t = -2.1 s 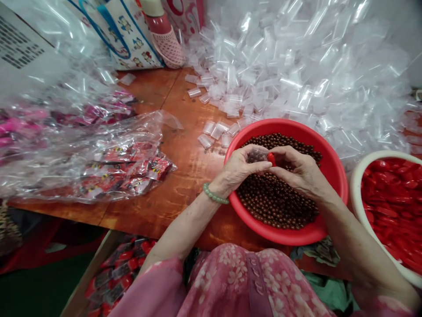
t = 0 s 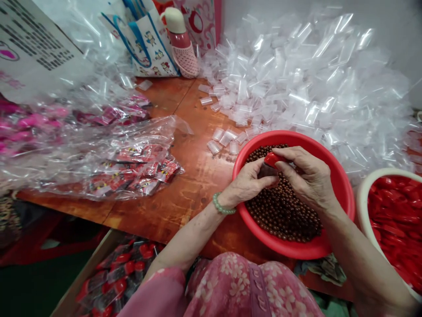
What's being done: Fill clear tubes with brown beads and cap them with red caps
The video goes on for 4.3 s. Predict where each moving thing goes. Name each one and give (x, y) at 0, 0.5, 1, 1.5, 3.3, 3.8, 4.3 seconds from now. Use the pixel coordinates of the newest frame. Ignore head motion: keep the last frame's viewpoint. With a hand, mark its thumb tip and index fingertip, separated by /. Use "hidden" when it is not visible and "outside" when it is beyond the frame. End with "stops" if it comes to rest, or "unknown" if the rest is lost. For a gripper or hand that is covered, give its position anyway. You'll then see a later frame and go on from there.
clear plastic tube: (268, 170) (267, 172) (268, 173) (265, 169) (251, 177) hidden hidden
red cap: (272, 159) (271, 162) (273, 164) (268, 162) (255, 164) hidden hidden
left hand: (284, 181)/(279, 171) (282, 182)/(279, 175) (282, 183)/(276, 178) (286, 177)/(277, 177) (257, 147)/(260, 172) unknown
right hand: (277, 162)/(267, 153) (275, 167)/(267, 159) (273, 169)/(270, 164) (260, 182)/(264, 154) (254, 184)/(252, 150) (287, 169)/(299, 167) (283, 168)/(289, 167)

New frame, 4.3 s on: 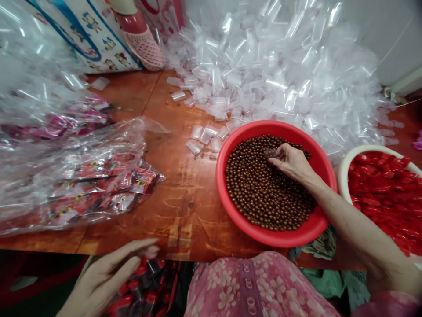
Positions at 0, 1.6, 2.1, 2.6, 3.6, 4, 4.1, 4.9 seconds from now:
clear plastic tube: (272, 154) (255, 157) (256, 160) (258, 160) (249, 158) (242, 154) (241, 152) (245, 157)
red cap: hidden hidden hidden (364, 171) (264, 154) (261, 158) (260, 158) (260, 164)
left hand: (145, 247)/(155, 238) (262, 175)/(265, 151) (265, 175)/(268, 156) (269, 175)/(269, 159) (267, 169)/(257, 156) (264, 163)/(250, 148) (263, 162)/(248, 147) (268, 169)/(253, 155)

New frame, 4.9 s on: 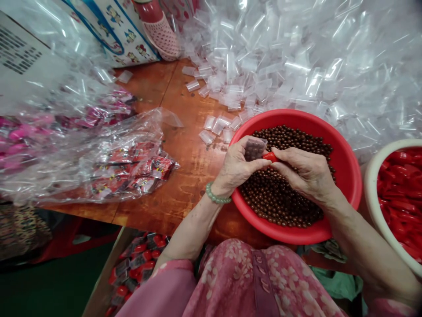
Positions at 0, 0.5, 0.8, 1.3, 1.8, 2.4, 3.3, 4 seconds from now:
clear plastic tube: (255, 149) (267, 159) (266, 157) (266, 161) (268, 168) (264, 159) (266, 163) (263, 160)
red cap: (270, 157) (288, 145) (288, 145) (276, 153) (272, 160) (274, 150) (271, 155) (265, 148)
left hand: (279, 162)/(264, 147) (286, 169)/(278, 159) (280, 168)/(278, 159) (283, 171)/(276, 167) (277, 179)/(278, 173) (285, 170)/(277, 163) (283, 173)/(275, 168) (279, 165)/(271, 168)
right hand: (271, 165)/(264, 156) (287, 149)/(289, 137) (286, 150)/(286, 136) (277, 157)/(271, 152) (273, 165)/(268, 164) (277, 153)/(276, 144) (273, 162)/(269, 156) (259, 169)/(261, 138)

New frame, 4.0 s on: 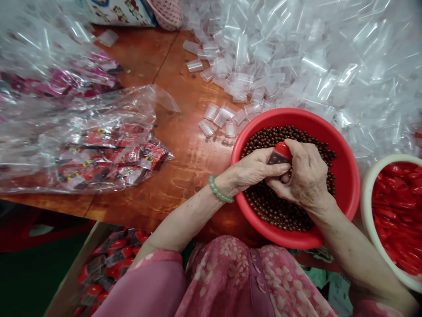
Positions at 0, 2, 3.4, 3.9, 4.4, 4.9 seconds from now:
clear plastic tube: (212, 112) (212, 112) (267, 171) (291, 158) (267, 155) (277, 167)
left hand: (304, 171)/(286, 172) (133, 236)/(129, 247) (276, 175)/(278, 163) (272, 170)/(273, 151) (259, 166)/(261, 141) (287, 181)/(280, 152)
right hand: (268, 170)/(280, 138) (272, 177)/(271, 172) (275, 181)/(270, 161) (297, 157)/(292, 157) (263, 162)/(257, 152) (287, 185)/(274, 160)

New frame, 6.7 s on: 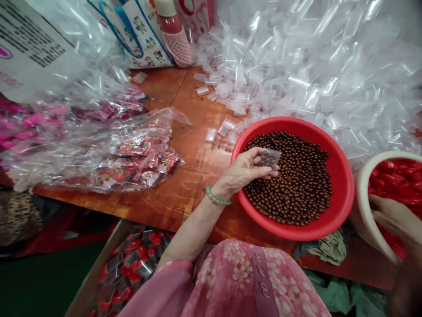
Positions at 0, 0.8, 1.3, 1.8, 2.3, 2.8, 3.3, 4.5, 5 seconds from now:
red cap: hidden hidden (294, 162) (289, 162) (283, 165) (282, 167) (282, 165) (278, 149) (270, 154)
left hand: (277, 171)/(272, 157) (276, 163)/(271, 155) (293, 176)/(277, 168) (283, 171)/(274, 160) (287, 173)/(276, 163) (289, 165)/(277, 163) (286, 166)/(278, 163) (284, 169)/(281, 165) (286, 170)/(275, 174)

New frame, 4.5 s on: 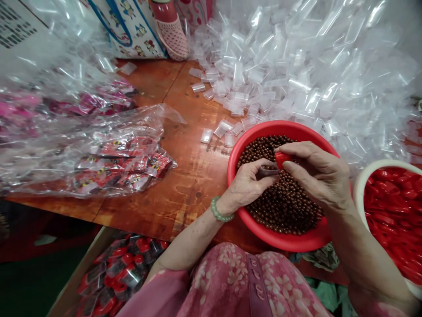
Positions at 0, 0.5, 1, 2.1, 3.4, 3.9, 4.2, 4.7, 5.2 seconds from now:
clear plastic tube: (268, 170) (267, 172) (268, 175) (270, 179) (264, 172) (261, 166) (263, 168) (262, 169) (262, 165)
red cap: (282, 158) (273, 163) (274, 166) (277, 171) (268, 163) (264, 154) (266, 154) (263, 154) (263, 151)
left hand: (287, 179)/(282, 174) (289, 180)/(276, 182) (290, 184)/(275, 185) (293, 192)/(273, 190) (286, 178)/(270, 186) (278, 162)/(270, 179) (260, 139)/(272, 169) (262, 145)/(266, 174) (253, 139)/(271, 162)
right hand: (284, 163)/(277, 150) (277, 170)/(263, 161) (275, 168)/(264, 162) (274, 171)/(269, 165) (256, 184)/(261, 154) (253, 178)/(264, 141) (252, 180)/(261, 144) (249, 177)/(259, 155) (250, 176)/(260, 149)

